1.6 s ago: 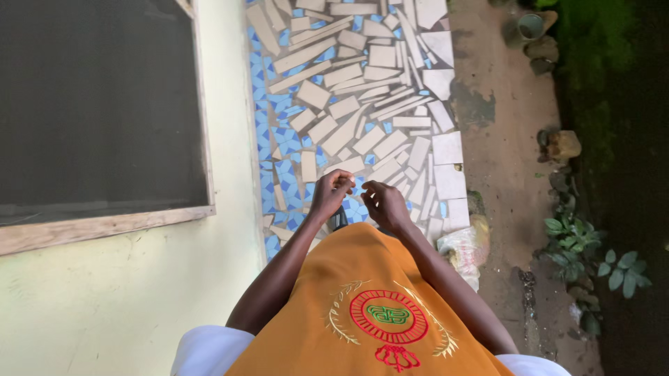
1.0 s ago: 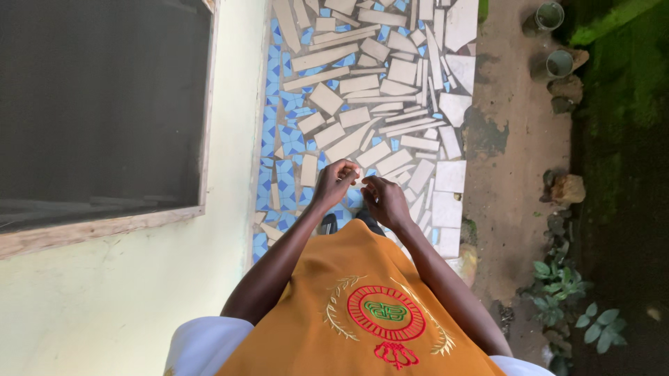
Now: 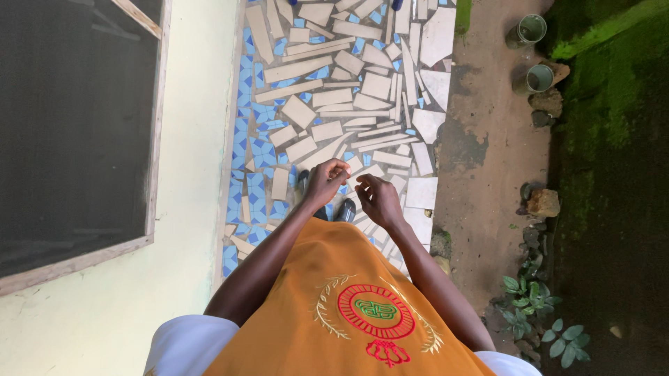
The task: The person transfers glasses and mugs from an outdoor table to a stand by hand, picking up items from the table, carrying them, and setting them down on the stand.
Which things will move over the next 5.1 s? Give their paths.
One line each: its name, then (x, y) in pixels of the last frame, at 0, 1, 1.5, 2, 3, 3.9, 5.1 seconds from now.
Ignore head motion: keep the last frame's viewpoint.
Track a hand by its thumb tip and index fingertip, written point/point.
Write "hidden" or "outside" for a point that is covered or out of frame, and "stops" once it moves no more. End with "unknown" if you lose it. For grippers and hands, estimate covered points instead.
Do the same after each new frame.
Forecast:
left hand: (349, 171)/(349, 170) (323, 99)/(324, 102) (301, 84)/(304, 86) (307, 56)/(309, 59) (370, 5)/(368, 11) outside outside
right hand: (358, 189)/(358, 180) (326, 114)/(328, 105) (307, 96)/(308, 88) (314, 62)/(314, 53) (375, 16)/(375, 9) outside outside

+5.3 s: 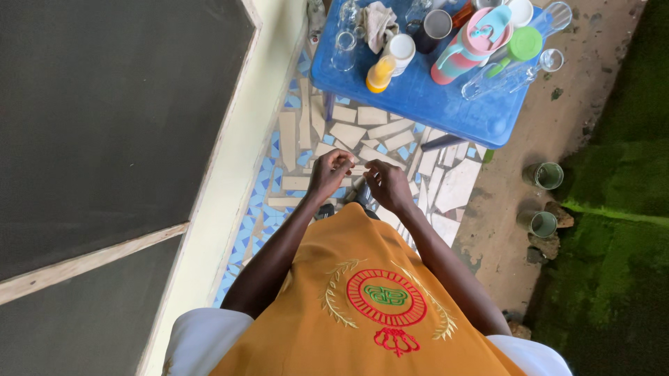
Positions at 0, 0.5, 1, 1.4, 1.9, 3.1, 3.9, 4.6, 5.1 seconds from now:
clear drinking glass: (344, 51) (344, 51) (344, 51) (344, 51) (344, 51) (343, 48) (365, 89) (379, 184) (411, 239)
left hand: (352, 159)/(353, 158) (380, 138)/(378, 139) (378, 126)/(376, 127) (353, 85)/(353, 90) (327, 51)/(327, 58) (315, 48)/(317, 54) (354, 68)/(353, 79) (372, 166)/(373, 163) (419, 222)/(409, 224)
right hand: (367, 174)/(367, 166) (395, 153)/(392, 146) (394, 132)/(393, 125) (366, 95)/(367, 86) (339, 61)/(355, 23) (333, 50)/(349, 30) (352, 85)/(381, 74) (368, 189)/(393, 192) (401, 241)/(418, 259)

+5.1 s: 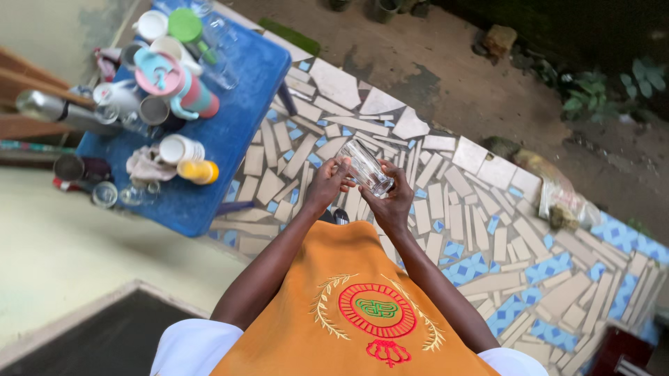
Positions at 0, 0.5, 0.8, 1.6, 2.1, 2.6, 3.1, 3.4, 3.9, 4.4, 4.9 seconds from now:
clear drinking glass: (365, 168) (364, 141) (367, 147) (442, 199) (481, 249) (500, 274) (547, 265) (561, 251) (568, 259) (602, 293) (608, 342)
left hand: (348, 160)/(351, 165) (349, 127)/(350, 139) (355, 126)/(353, 144) (442, 176)/(435, 178) (485, 230)/(468, 227) (515, 259)/(492, 254) (564, 251)/(538, 246) (581, 237)/(553, 233) (588, 245)/(559, 241) (623, 281)/(592, 274) (636, 334)/(599, 319)
right hand: (361, 185)/(381, 171) (355, 157)/(380, 146) (357, 159)/(382, 150) (437, 215)/(462, 207) (478, 266)/(500, 261) (497, 288)/(517, 291) (542, 273)/(558, 282) (556, 257)/(571, 268) (564, 265)/(577, 276) (599, 302)/(610, 311) (604, 349)/(614, 359)

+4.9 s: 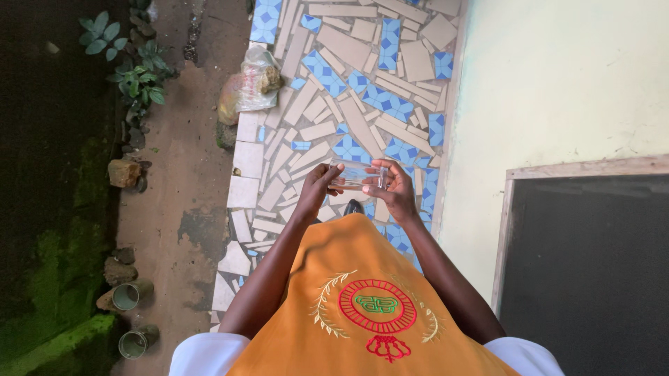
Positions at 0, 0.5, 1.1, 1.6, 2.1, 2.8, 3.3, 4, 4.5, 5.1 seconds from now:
clear drinking glass: (359, 175) (379, 164) (369, 112) (339, 76) (335, 61) (386, 9) (417, 1) outside outside outside
left hand: (339, 165)/(340, 174) (363, 151)/(360, 160) (353, 94)/(351, 113) (320, 57)/(324, 77) (317, 44)/(320, 64) outside/(365, 16) outside/(392, 7) outside outside outside
right hand: (366, 191)/(373, 163) (386, 178)/(396, 154) (373, 124)/(387, 101) (341, 86)/(356, 66) (341, 69)/(352, 48) (393, 16)/outside (424, 8)/outside outside outside outside

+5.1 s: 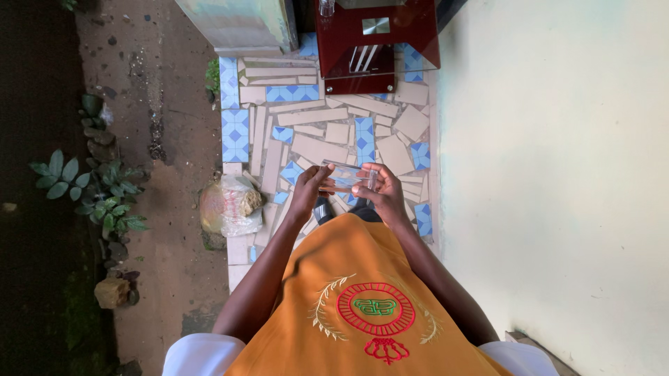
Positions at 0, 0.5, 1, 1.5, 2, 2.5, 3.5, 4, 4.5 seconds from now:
clear drinking glass: (348, 178) (366, 143) (404, 111) (425, 101) (428, 83) (401, 41) (371, 12) outside outside
left hand: (330, 166)/(332, 176) (347, 131)/(346, 145) (387, 99)/(377, 116) (408, 88)/(394, 108) (413, 68)/(399, 89) (384, 25)/(378, 53) outside/(352, 26) outside/(375, 6) outside/(378, 12)
right hand: (355, 190)/(363, 165) (375, 153)/(380, 130) (411, 122)/(414, 102) (433, 110)/(434, 91) (435, 92)/(439, 76) (408, 53)/(413, 37) (373, 26)/(378, 7) (400, 0)/outside outside

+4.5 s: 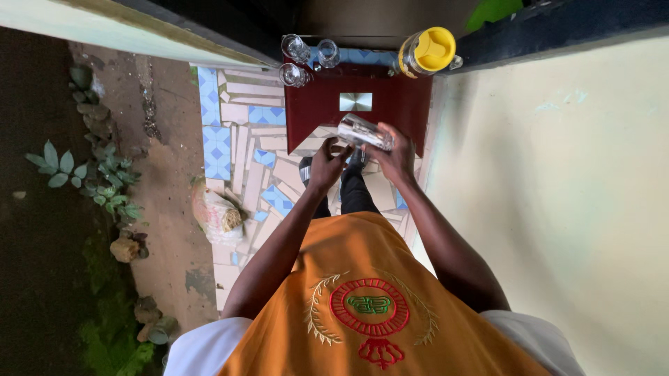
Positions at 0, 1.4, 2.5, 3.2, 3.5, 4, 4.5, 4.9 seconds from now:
clear drinking glass: (364, 134) (353, 58) (358, 54) stops
left hand: (353, 146)/(337, 139) (348, 106)/(342, 107) (341, 114)/(339, 117) (334, 154)/(330, 155) (316, 171)/(314, 172) (281, 220)/(285, 216) (248, 277)/(255, 268) (237, 314)/(244, 304)
right hand: (364, 148)/(380, 122) (360, 70)/(362, 50) (366, 132)/(378, 104) (363, 143)/(369, 122) (341, 163)/(343, 148) (298, 226)/(296, 215) (267, 278)/(263, 268) (252, 309)/(246, 302)

